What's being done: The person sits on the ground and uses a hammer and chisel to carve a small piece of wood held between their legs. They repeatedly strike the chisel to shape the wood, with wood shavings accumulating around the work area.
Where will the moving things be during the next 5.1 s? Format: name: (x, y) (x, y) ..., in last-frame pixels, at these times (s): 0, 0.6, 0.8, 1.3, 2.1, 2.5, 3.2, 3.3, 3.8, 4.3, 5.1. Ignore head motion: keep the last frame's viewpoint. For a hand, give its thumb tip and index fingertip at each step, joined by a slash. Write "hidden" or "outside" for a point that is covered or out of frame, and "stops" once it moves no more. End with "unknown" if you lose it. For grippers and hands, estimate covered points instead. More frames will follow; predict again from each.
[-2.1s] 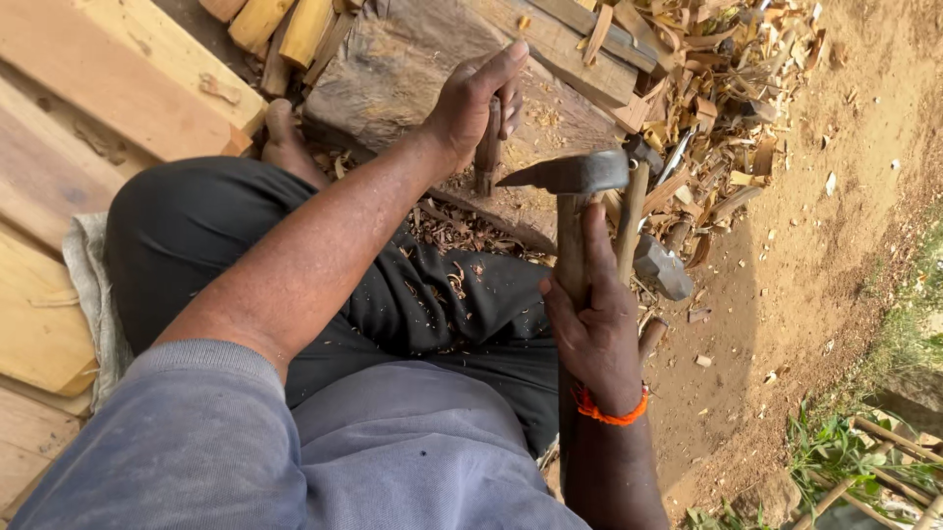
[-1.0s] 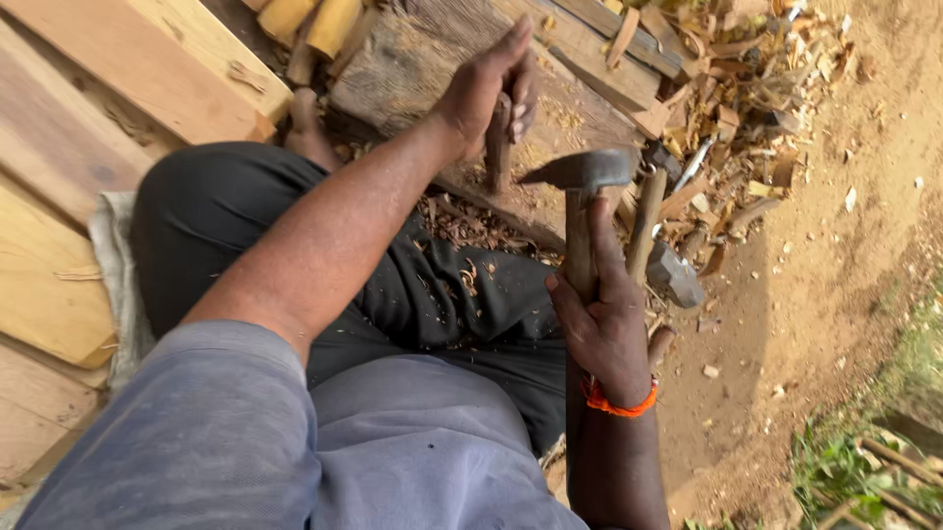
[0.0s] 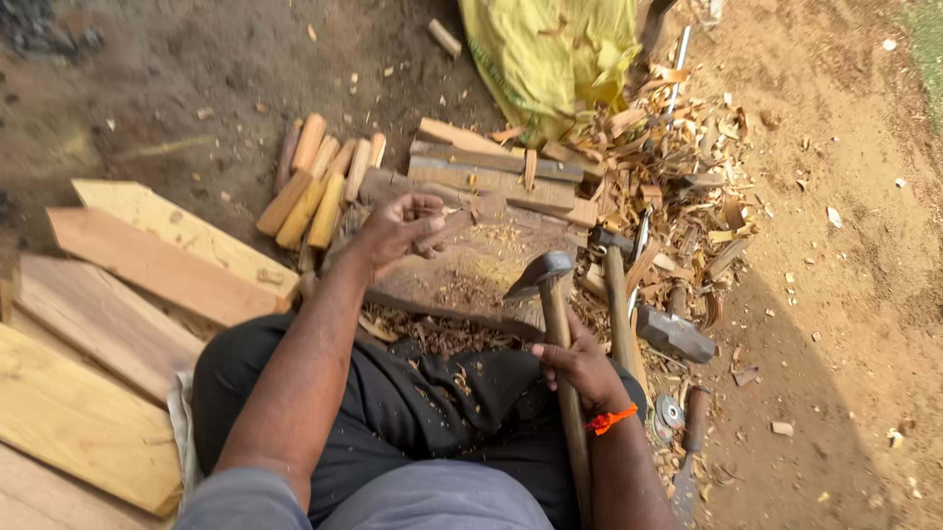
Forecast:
adze with wooden handle: (556, 324) (572, 342) (589, 356) (584, 353) (566, 340) (564, 340) (607, 343) (607, 343) (548, 319) (511, 286) (494, 296)
short dark wooden handle piece: (442, 231) (407, 305) (395, 352) (382, 405) (447, 345) (439, 263) (442, 275) (444, 263) (446, 265) stops
left hand: (445, 220)/(447, 208) (394, 271)/(432, 286) (409, 333)/(407, 319) (358, 354)/(395, 367) (447, 278)/(464, 302) (445, 209)/(454, 237) (445, 222)/(454, 239) (449, 215)/(455, 233) (457, 209)/(455, 220) (469, 220)/(467, 233) (468, 217)/(465, 229)
right hand: (534, 350)/(550, 295) (556, 370)/(549, 300) (569, 380)/(562, 310) (564, 362)/(568, 298) (543, 351)/(561, 302) (538, 351)/(582, 290) (537, 411)/(575, 373) (555, 365)/(599, 322) (541, 351)/(560, 280) (508, 324)/(531, 237) (500, 327)/(520, 243)

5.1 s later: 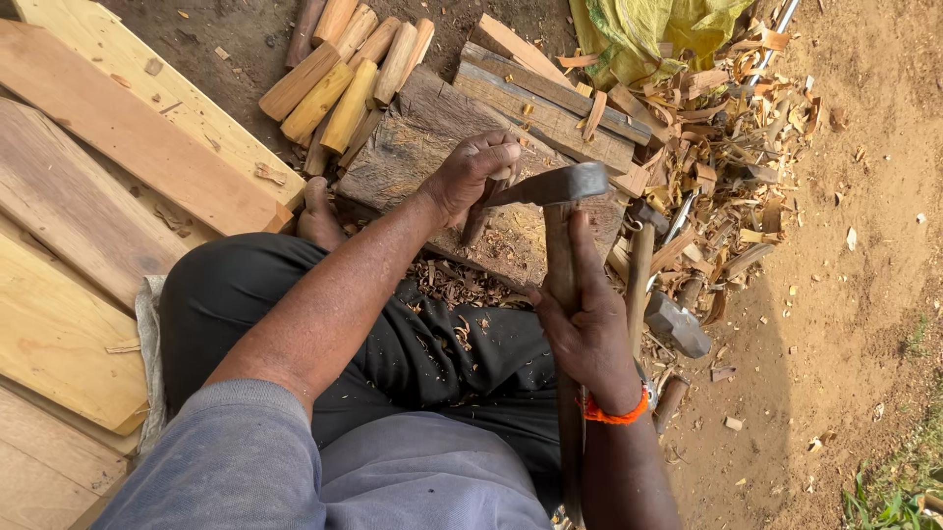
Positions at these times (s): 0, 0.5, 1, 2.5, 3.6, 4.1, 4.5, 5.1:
adze with wooden handle: (561, 265) (565, 261) (560, 264) (554, 266) (567, 275) (571, 271) (566, 269) (595, 284)
right hand: (545, 291)/(596, 205) (546, 285)/(598, 196) (534, 297)/(576, 212) (542, 296)/(589, 212) (553, 312)/(593, 236) (562, 304)/(612, 224) (539, 298)/(587, 221) (557, 304)/(612, 229)

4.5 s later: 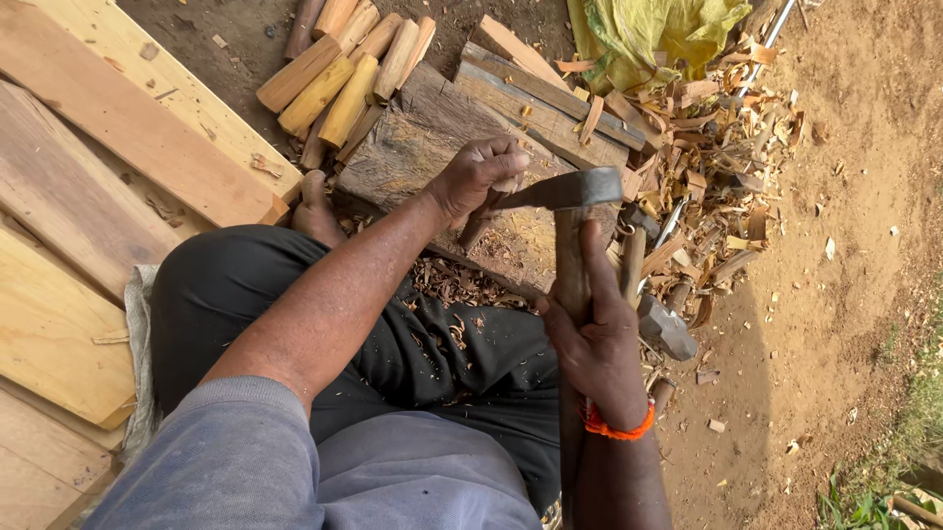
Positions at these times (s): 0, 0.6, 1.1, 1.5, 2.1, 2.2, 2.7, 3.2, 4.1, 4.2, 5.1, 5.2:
adze with wooden handle: (572, 269) (592, 283) (592, 274) (566, 273) (553, 275) (564, 276) (579, 280) (543, 282) (586, 283) (601, 290) (561, 284) (591, 291)
left hand: (520, 161)/(508, 171) (522, 146)/(514, 171) (515, 148)/(505, 175) (513, 150)/(505, 174) (506, 157)/(501, 176) (508, 156)/(503, 176) (500, 154)/(491, 168) (505, 144)/(502, 163) (506, 132)/(502, 173) (509, 139)/(503, 168) (528, 161)/(511, 173) (525, 157)/(508, 172)
right hand: (540, 298)/(592, 222) (558, 305)/(615, 232) (555, 300)/(611, 220) (540, 297)/(591, 219) (525, 298)/(570, 221) (537, 304)/(583, 230) (550, 308)/(601, 236) (527, 312)/(555, 236) (555, 311)/(612, 240) (567, 320)/(630, 245) (537, 315)/(576, 237) (553, 319)/(601, 243)

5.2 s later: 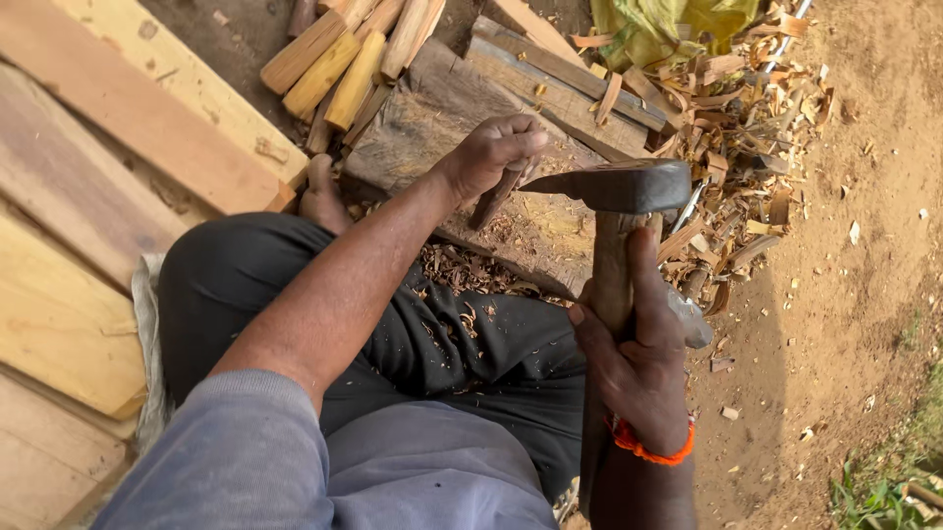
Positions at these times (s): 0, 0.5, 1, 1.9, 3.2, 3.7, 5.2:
adze with wooden handle: (610, 280) (611, 275) (578, 260) (628, 284) (637, 278) (627, 280) (579, 301)
short dark wooden handle piece: (498, 193) (496, 192) (491, 192) (495, 190) (493, 193) (493, 193) (528, 113)
left hand: (545, 138)/(525, 153) (544, 138)/(524, 154) (543, 138)/(525, 155) (537, 131)/(523, 159) (540, 138)/(526, 163) (539, 135)/(524, 155) (540, 159)/(551, 97)
right hand: (569, 307)/(624, 230) (565, 302)/(616, 226) (554, 300)/(602, 222) (582, 316)/(658, 239) (592, 306)/(678, 231) (582, 305)/(653, 229) (555, 314)/(608, 254)

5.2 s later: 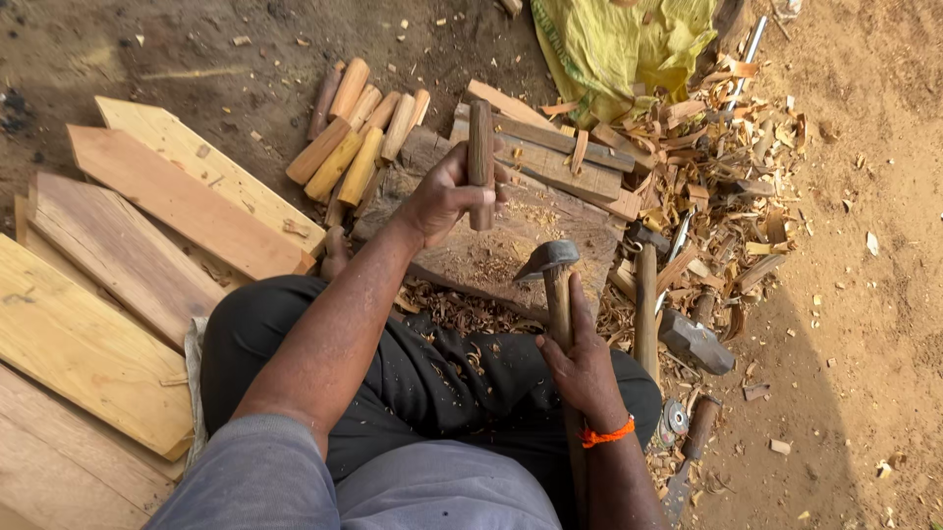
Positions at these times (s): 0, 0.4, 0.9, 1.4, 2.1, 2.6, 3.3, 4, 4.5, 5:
adze with wooden handle: (560, 324) (550, 302) (545, 276) (518, 280) (547, 273) (533, 279) (498, 296) (549, 281) (533, 280) (541, 271)
short dark wooden handle piece: (480, 165) (466, 210) (462, 228) (458, 224) (461, 225) (462, 226) (454, 225) (455, 220) (457, 228) (452, 228)
left hand: (495, 201)/(500, 149) (482, 162)/(491, 189) (489, 187)/(487, 196) (484, 187)/(483, 194) (486, 185)/(480, 193) (483, 181)/(479, 190) (470, 173)/(469, 184) (476, 178)/(471, 187) (486, 168)/(474, 201) (483, 176)/(470, 205)
right hand: (540, 339)/(578, 276) (534, 337)/(560, 265) (520, 320)/(549, 237) (506, 320)/(522, 241) (530, 318)/(558, 244) (520, 323)/(543, 251) (494, 327)/(499, 255) (539, 330)/(565, 255) (517, 326)/(537, 251) (522, 316)/(552, 236)

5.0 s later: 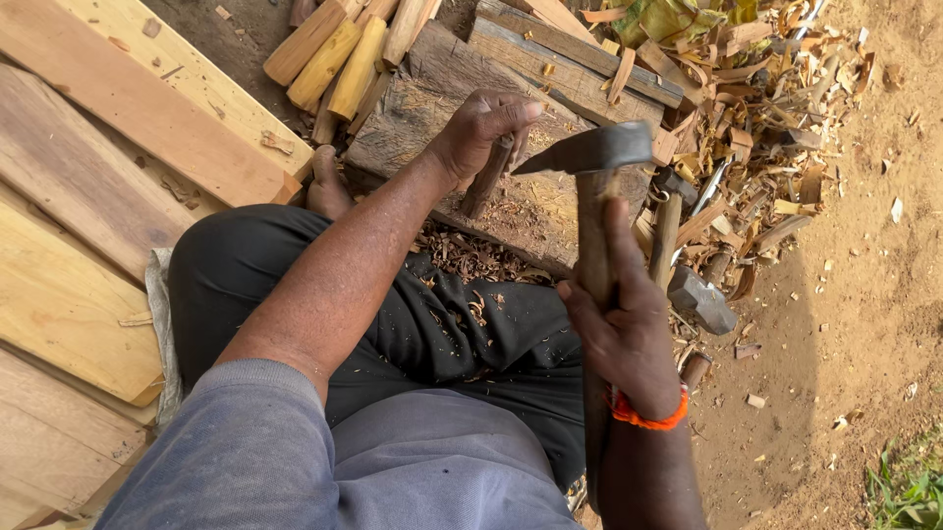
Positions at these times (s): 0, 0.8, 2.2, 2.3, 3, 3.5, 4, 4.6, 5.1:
adze with wooden handle: (594, 243) (533, 263) (528, 262) (554, 247) (529, 253) (543, 253) (529, 258) (609, 281) (593, 276)
short dark wooden handle piece: (488, 175) (479, 174) (480, 167) (490, 155) (480, 162) (491, 165) (485, 174) (509, 172) (501, 166)
left hand: (534, 117)/(512, 151) (521, 101)/(505, 139) (515, 85)/(502, 125) (517, 81)/(506, 122) (505, 95)/(492, 124) (519, 98)/(507, 117) (524, 111)/(506, 134) (550, 119)/(527, 121) (524, 202)/(495, 183)
right hand: (563, 291)/(616, 204) (520, 301)/(540, 220) (515, 295)/(535, 213) (530, 296)/(562, 217) (518, 290)/(541, 211) (521, 290)/(554, 210) (519, 296)/(547, 217) (576, 305)/(611, 249) (577, 295)/(581, 242)

